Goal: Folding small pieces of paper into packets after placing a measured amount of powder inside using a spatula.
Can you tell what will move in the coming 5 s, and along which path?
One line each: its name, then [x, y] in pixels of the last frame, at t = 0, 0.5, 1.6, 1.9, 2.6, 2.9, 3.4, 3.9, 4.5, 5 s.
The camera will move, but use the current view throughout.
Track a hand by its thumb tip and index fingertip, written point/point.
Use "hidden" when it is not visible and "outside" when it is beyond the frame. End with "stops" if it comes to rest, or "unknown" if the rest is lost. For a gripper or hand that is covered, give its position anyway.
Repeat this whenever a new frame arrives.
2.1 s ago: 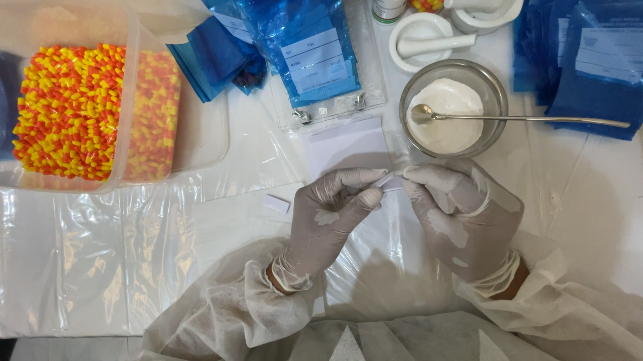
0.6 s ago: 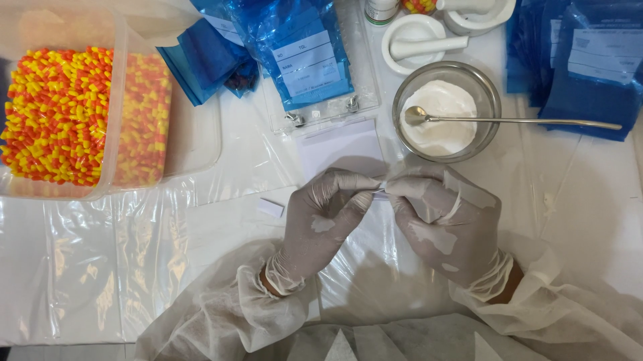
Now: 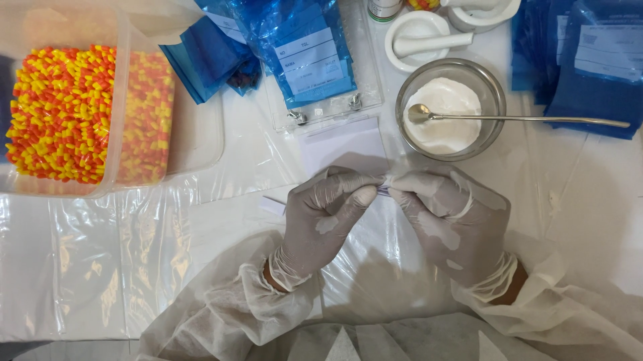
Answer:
small folded paper packet: [383, 190] [371, 188] [381, 195] [381, 195] [383, 203] [325, 200] [261, 217] [261, 200] hidden hidden
left hand: [371, 190]/[378, 179] [362, 183]/[370, 187] [365, 187]/[375, 188] [366, 188]/[371, 190] [370, 199]/[374, 200] [308, 194]/[306, 215] [246, 212]/[252, 216] [249, 189]/[254, 196] [298, 176]/[295, 159] [313, 141]/[307, 139]
right hand: [399, 186]/[395, 185] [384, 196]/[381, 184] [387, 194]/[385, 184] [378, 200]/[383, 180] [399, 211]/[395, 220] [403, 209]/[385, 187] [387, 215]/[377, 213] [384, 211]/[374, 201] [375, 187]/[366, 163] [371, 188]/[369, 165]

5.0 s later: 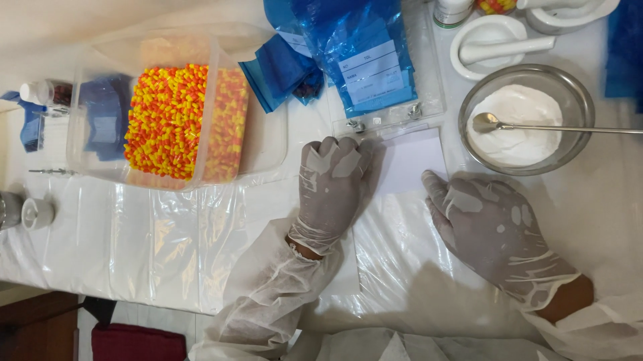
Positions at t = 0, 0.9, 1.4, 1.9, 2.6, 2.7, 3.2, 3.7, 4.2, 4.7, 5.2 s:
left hand: [372, 151]/[367, 149] [376, 169]/[376, 135] [387, 181]/[385, 134] [389, 185]/[386, 133] [389, 183]/[387, 134] [389, 184]/[387, 135] [390, 187]/[389, 136] [390, 188]/[393, 141] [395, 191]/[393, 138] [396, 192]/[395, 141] [397, 189]/[397, 142]
right hand: [429, 198]/[427, 175] [401, 193]/[402, 183] [384, 201]/[394, 185] [391, 202]/[389, 186] [401, 205]/[399, 197] [404, 202]/[399, 199] [407, 195]/[395, 193] [397, 202]/[395, 195] [394, 204]/[398, 197] [393, 202]/[402, 196] [394, 204]/[395, 195]

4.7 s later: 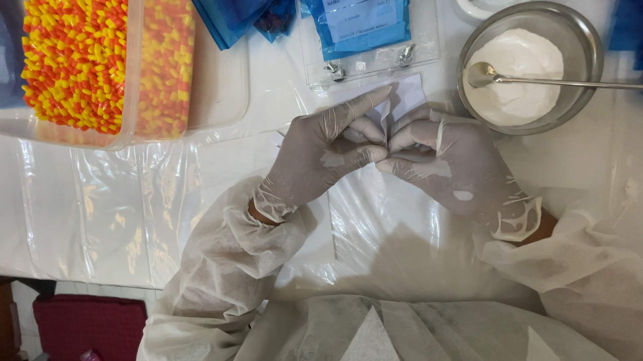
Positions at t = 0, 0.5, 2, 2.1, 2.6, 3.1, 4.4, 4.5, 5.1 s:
left hand: [386, 153]/[388, 90] [387, 150]/[390, 92] [382, 146]/[388, 91] [381, 144]/[387, 90] [385, 151]/[379, 81] [376, 143]/[368, 79] [368, 143]/[356, 74] [368, 138]/[357, 73] [343, 109]/[330, 94]
right hand: [380, 165]/[390, 158] [381, 167]/[382, 158] [390, 154]/[384, 154] [388, 151]/[385, 156] [385, 168]/[384, 157] [376, 160]/[381, 153] [382, 158]/[390, 153] [382, 157]/[391, 153] [397, 141]/[398, 147]

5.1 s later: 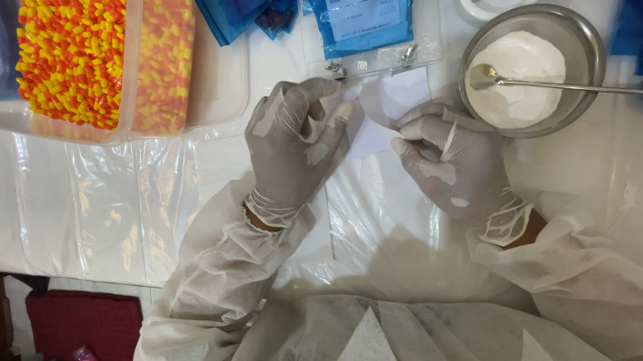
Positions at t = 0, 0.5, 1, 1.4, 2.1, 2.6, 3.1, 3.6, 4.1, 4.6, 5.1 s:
white paper sheet: [387, 108] [384, 116] [400, 154] [411, 176] [437, 204] [438, 209] [448, 182] [445, 177] [449, 173] stops
long metal spatula spoon: [580, 87] [580, 87] [580, 87] [580, 87] [580, 87] [580, 87] [580, 87] outside outside outside outside
left hand: [346, 107]/[333, 92] [356, 119]/[359, 110] [371, 146]/[374, 135] [385, 163]/[394, 152] [415, 186]/[416, 171] [408, 175]/[401, 162] [405, 177]/[400, 176] [402, 163]/[412, 152] [404, 159]/[413, 149] [399, 154]/[412, 151] [401, 153]/[415, 151]
right hand: [399, 140]/[400, 146] [395, 147]/[393, 146] [428, 149]/[429, 131] [441, 164]/[428, 159] [471, 187]/[452, 182] [482, 196]/[457, 184] [605, 146]/[595, 113] outside/[622, 80] outside/[616, 96] outside/[631, 84] outside

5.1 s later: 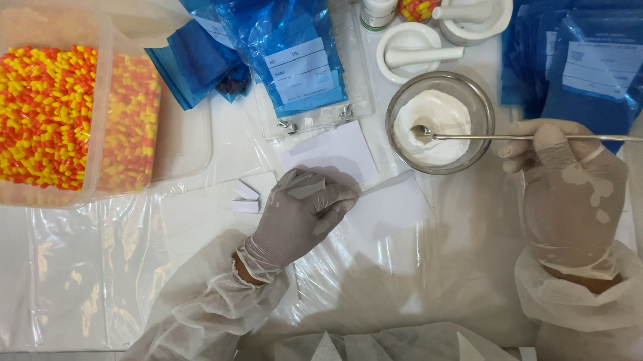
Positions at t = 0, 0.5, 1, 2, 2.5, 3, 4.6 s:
white paper sheet: [387, 206] [388, 205] [391, 204] [391, 206] [384, 208] [383, 209] [378, 221]
long metal spatula spoon: [530, 137] [521, 141] [515, 139] [519, 136] [505, 176] [482, 181] [504, 141]
right hand: [538, 125]/[518, 129] [518, 133]/[496, 134] [569, 175]/[497, 128] [587, 180]/[504, 127] [515, 165]/[491, 170] [477, 163]/[462, 183] [426, 249]/[425, 212]

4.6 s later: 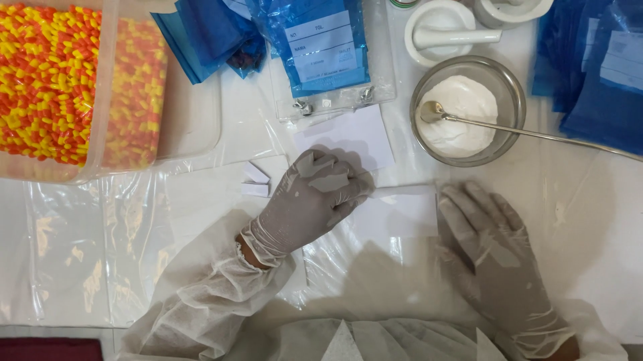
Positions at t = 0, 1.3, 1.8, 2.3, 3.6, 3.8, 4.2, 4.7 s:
white paper sheet: [396, 212] [382, 210] [387, 217] [389, 215] [390, 208] stops
left hand: [365, 190]/[367, 184] [336, 203]/[304, 212] [320, 204]/[347, 200] [353, 228]/[355, 220] [351, 209]/[345, 209] [353, 209]/[342, 211] [352, 209]/[343, 207] [354, 206]/[346, 205]
right hand: [443, 242]/[446, 204] [401, 243]/[407, 220] [425, 230]/[415, 224] [422, 224]/[426, 223] [427, 222]/[432, 216] [426, 222]/[434, 220] [422, 219]/[430, 221] [422, 217]/[432, 223]

